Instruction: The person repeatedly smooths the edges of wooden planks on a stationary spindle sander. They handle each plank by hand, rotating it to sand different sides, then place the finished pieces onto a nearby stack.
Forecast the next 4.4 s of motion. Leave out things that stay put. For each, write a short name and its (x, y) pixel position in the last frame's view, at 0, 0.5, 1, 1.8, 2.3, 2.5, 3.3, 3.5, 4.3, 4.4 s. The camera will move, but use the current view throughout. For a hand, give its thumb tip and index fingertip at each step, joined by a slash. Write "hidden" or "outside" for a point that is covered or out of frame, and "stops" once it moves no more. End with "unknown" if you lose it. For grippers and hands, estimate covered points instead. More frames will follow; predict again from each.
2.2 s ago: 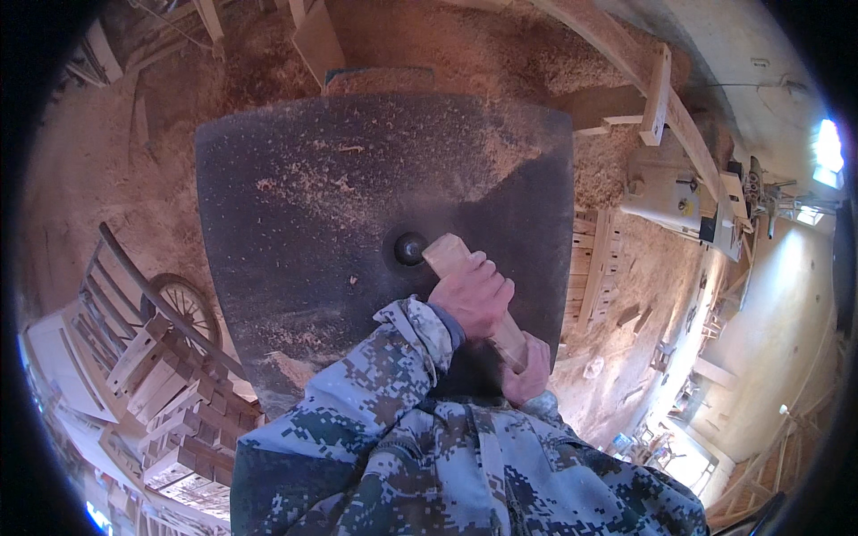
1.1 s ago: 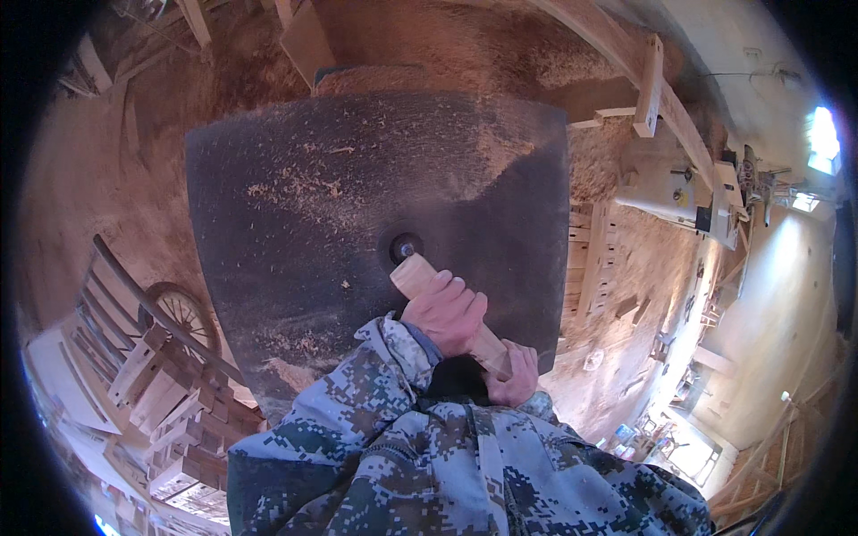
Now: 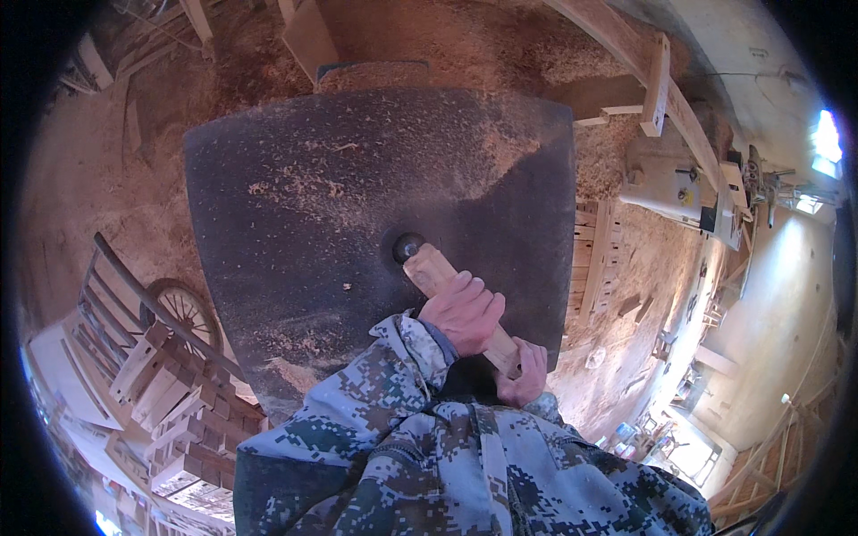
slotted wooden plank: (469, 312) (474, 335) (465, 334) (449, 343) (394, 302) (330, 281) (434, 334) (461, 356) (448, 351) (448, 347)
left hand: (491, 318)/(496, 303) (461, 326)/(472, 311) (365, 268)/(345, 242) (340, 266)/(298, 245) (207, 215)/(187, 194) (158, 203)/(143, 197) (314, 259)/(297, 257) (377, 289)/(364, 276) (334, 277)/(316, 258) (328, 276)/(308, 254)
right hand: (500, 369)/(514, 339) (498, 367)/(512, 339) (519, 388)/(536, 362) (511, 401)/(526, 374) (506, 350)/(522, 324) (476, 329)/(490, 300) (517, 380)/(525, 361) (524, 400)/(530, 390) stops

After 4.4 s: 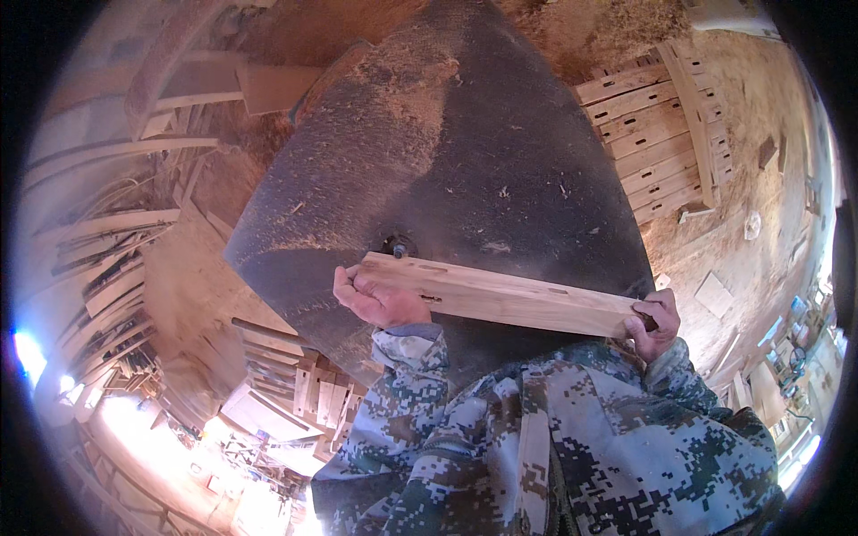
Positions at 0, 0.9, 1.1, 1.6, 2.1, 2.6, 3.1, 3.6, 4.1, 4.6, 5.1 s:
slotted wooden plank: (501, 297) (493, 289) (496, 291) (477, 293) (471, 292) (446, 293) (422, 298) (417, 298) (406, 304) (405, 306) (386, 320)
left hand: (355, 280)/(340, 268) (342, 277)/(328, 272) (350, 264)/(328, 270) (335, 270)/(308, 278) (324, 271)/(299, 278) (290, 283)/(274, 291) (273, 299)/(266, 301) (273, 306)/(265, 310) (265, 317)/(257, 323) (264, 327)/(257, 330) (271, 354)/(267, 351)
right hand: (629, 322)/(637, 308) (634, 297)/(644, 287) (629, 301)/(639, 290) (619, 300)/(629, 289) (618, 298)/(628, 288) (587, 287)/(600, 279) (555, 283)/(572, 274) (548, 279)/(562, 268) (552, 257)/(548, 230) (558, 240)/(549, 208) (496, 251)/(462, 213)

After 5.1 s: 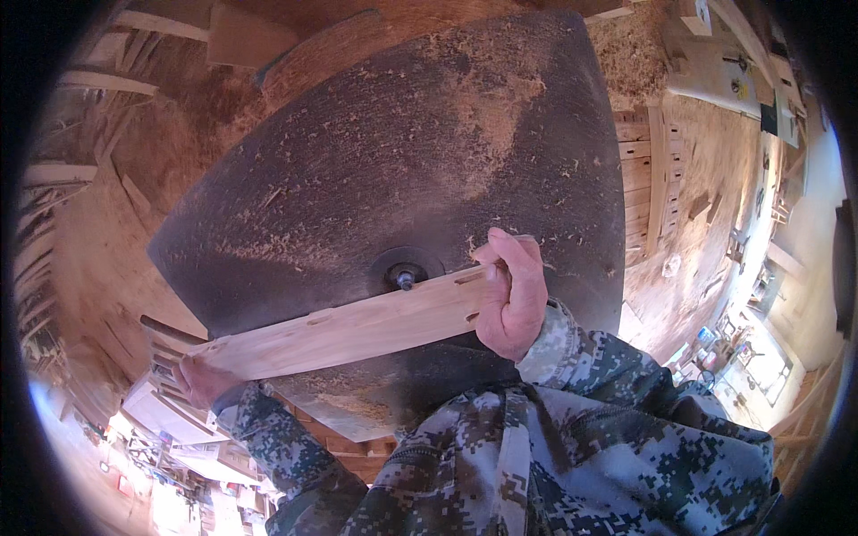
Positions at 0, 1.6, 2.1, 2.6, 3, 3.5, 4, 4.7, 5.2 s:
slotted wooden plank: (342, 332) outside (574, 276) (501, 311) (483, 315) (478, 307) (474, 304) (408, 286) (368, 297)
right hand: (498, 273)/(491, 231) (456, 465)/(456, 428) (643, 284)/(645, 258) (628, 298)/(619, 296) (611, 310)/(607, 306) (609, 314)/(609, 304) (612, 314)/(614, 301) (589, 252)/(590, 236) (524, 235)/(529, 209)

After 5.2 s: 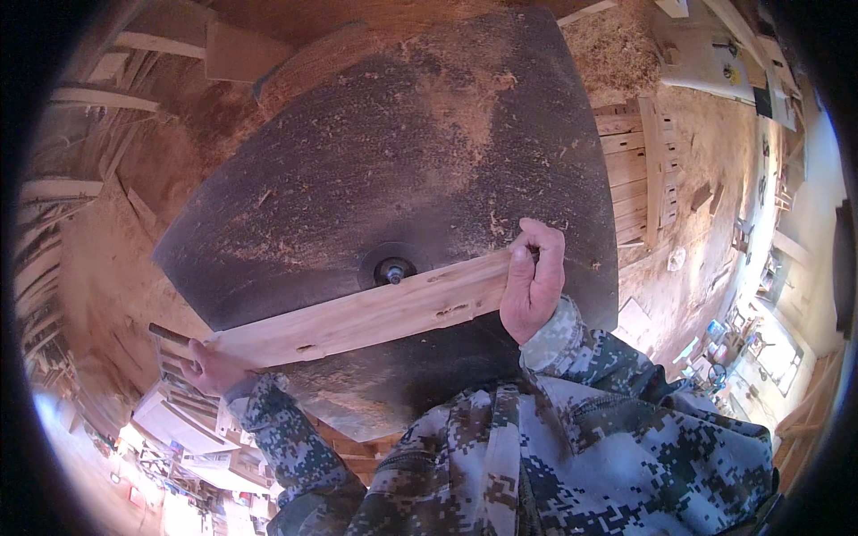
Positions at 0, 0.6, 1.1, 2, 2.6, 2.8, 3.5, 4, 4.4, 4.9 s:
slotted wooden plank: (369, 316) (354, 325) (351, 334) (341, 346) (330, 352) (369, 337) (351, 333) (344, 333) (342, 332) (322, 353)
left hand: (187, 337)/(183, 352) (198, 358)/(195, 372) (212, 371)/(206, 378) (220, 400)/(218, 401) (230, 398)/(228, 403) (250, 370)/(237, 362) (224, 373)/(235, 373) (212, 370)/(222, 364) (210, 369)/(220, 367) (234, 403)/(237, 397)
right hand: (520, 251)/(524, 224) (504, 246)/(501, 217) (493, 251)/(492, 218) (448, 263)/(447, 224) (413, 310)/(407, 288) (473, 321)/(487, 284) (463, 298)/(476, 271) (469, 299)/(481, 269) (461, 301)/(471, 275) (397, 328)/(400, 298)

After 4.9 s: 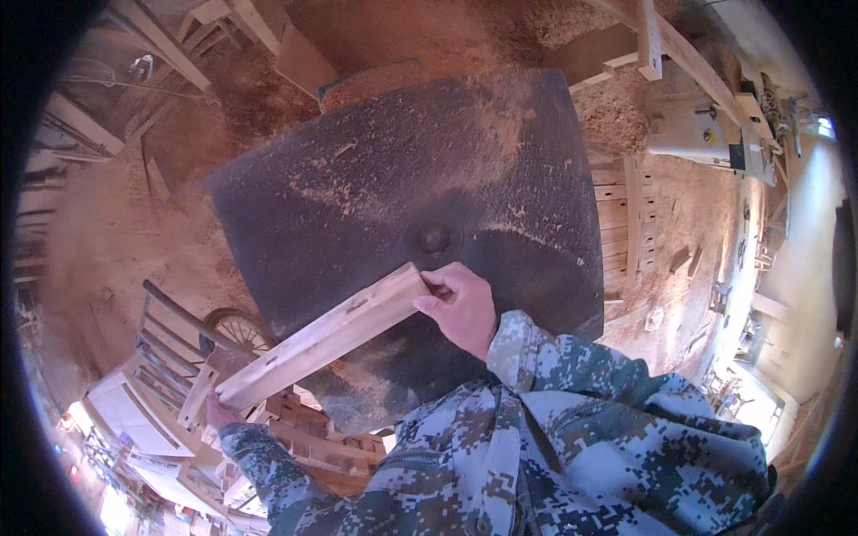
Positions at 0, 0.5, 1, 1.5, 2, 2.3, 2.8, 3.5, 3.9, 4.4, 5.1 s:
slotted wooden plank: (322, 340) (361, 344) (491, 289) (544, 273) (520, 320) (487, 323) (497, 284) (493, 276) (479, 289) (495, 293) (489, 285)
left hand: (209, 388)/(212, 385) (231, 385)/(231, 358) (535, 358)/(525, 296) (519, 324)/(514, 290) (536, 337)/(519, 312) (455, 372)/(450, 352) (509, 287)/(498, 287) (501, 274)/(487, 279) (487, 287)/(474, 294) (501, 297)/(494, 291) (496, 280)/(488, 282)
right hand: (416, 299)/(421, 274) (515, 362)/(511, 310) (565, 385)/(558, 341) (553, 356)/(579, 332) (550, 375)/(556, 344) (521, 362)/(534, 340) (537, 335)/(550, 309) (530, 336)/(544, 303) (525, 343)/(534, 309) (536, 354)/(547, 313) (526, 340)/(534, 310)

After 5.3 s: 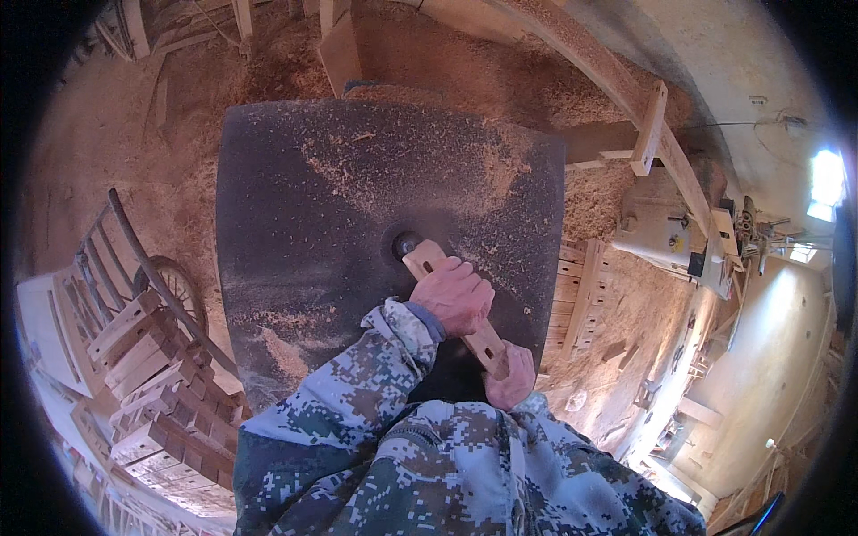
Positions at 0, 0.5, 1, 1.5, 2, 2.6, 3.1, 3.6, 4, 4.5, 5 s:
slotted wooden plank: (461, 308) (451, 319) (527, 314) (555, 296) (558, 286) (568, 287) hidden hidden hidden hidden hidden
slotted wooden plank: hidden hidden hidden hidden hidden hidden hidden (245, 475) (243, 468) (243, 506) (265, 479)
left hand: (484, 299)/(476, 300) (466, 301)/(460, 301) (472, 364)/(495, 347) (509, 366)/(513, 335) (495, 379)/(490, 352) (491, 329)/(503, 310) (365, 393)/(365, 379) (247, 479)/(249, 483) (231, 470)/(248, 477) (250, 522)/(235, 508) (244, 495)/(249, 472)
right hand: (489, 369)/(502, 341) (482, 364)/(490, 340) (529, 368)/(548, 355) (563, 315)/(576, 308) (565, 300)/(589, 291) (520, 327)/(531, 314) (446, 380)/(448, 364) (463, 370)/(465, 350) (468, 366)/(469, 347) (475, 363)/(475, 344) (478, 360)/(476, 344)

